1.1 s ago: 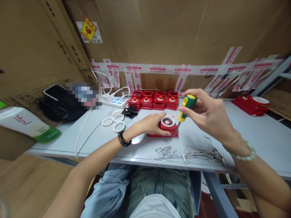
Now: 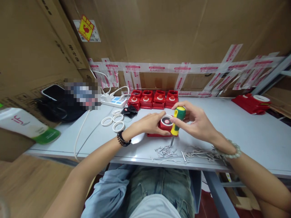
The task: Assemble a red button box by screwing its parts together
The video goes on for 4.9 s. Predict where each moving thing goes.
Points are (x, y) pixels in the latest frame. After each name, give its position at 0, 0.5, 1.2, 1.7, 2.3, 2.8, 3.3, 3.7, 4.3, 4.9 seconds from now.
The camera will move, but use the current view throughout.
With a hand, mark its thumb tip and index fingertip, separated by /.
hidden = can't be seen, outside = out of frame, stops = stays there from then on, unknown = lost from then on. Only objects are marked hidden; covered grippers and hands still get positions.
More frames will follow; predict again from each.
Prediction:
green and yellow screwdriver: (177, 122) (182, 119) (185, 116) (187, 113) (202, 95) (194, 98) (193, 99) (192, 98) (183, 99) (180, 98)
small silver screw: hidden hidden (172, 148) (172, 144) (176, 116) (173, 117) hidden hidden hidden hidden
right hand: (170, 124)/(173, 111) (175, 119)/(180, 106) (178, 112)/(183, 101) (180, 109)/(186, 98) (202, 85)/(209, 82) (193, 90)/(201, 86) (187, 95)/(198, 87) (186, 94)/(194, 87) (176, 97)/(179, 85) (179, 93)/(177, 81)

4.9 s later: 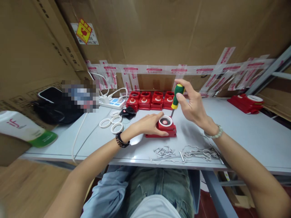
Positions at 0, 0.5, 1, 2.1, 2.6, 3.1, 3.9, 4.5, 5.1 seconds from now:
right hand: (175, 94)/(173, 82) (172, 95)/(174, 86) (171, 95)/(177, 86) (172, 99)/(172, 86) (174, 102)/(172, 85) (170, 98)/(173, 87) (172, 103)/(170, 87) (170, 98)/(176, 86) (168, 101)/(177, 91)

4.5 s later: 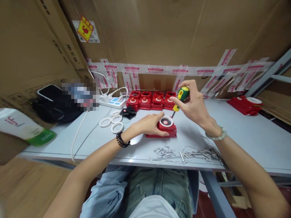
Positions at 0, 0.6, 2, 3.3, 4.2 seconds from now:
green and yellow screwdriver: (180, 100) (179, 100) (180, 102) (183, 98) (173, 120)
left hand: (170, 136)/(163, 122) (169, 135)/(164, 122) (169, 136)/(163, 122) (155, 137)/(155, 121) (161, 135)/(159, 119)
right hand: (172, 98)/(178, 87) (170, 101)/(179, 91) (177, 102)/(174, 91) (177, 96)/(182, 88) (168, 121)/(169, 107)

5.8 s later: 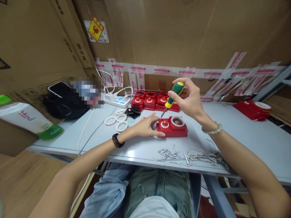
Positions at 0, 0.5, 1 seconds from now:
green and yellow screwdriver: (173, 97) (170, 99) (165, 100)
right hand: (169, 94)/(173, 85) (165, 97)/(169, 88) (165, 99)/(158, 84)

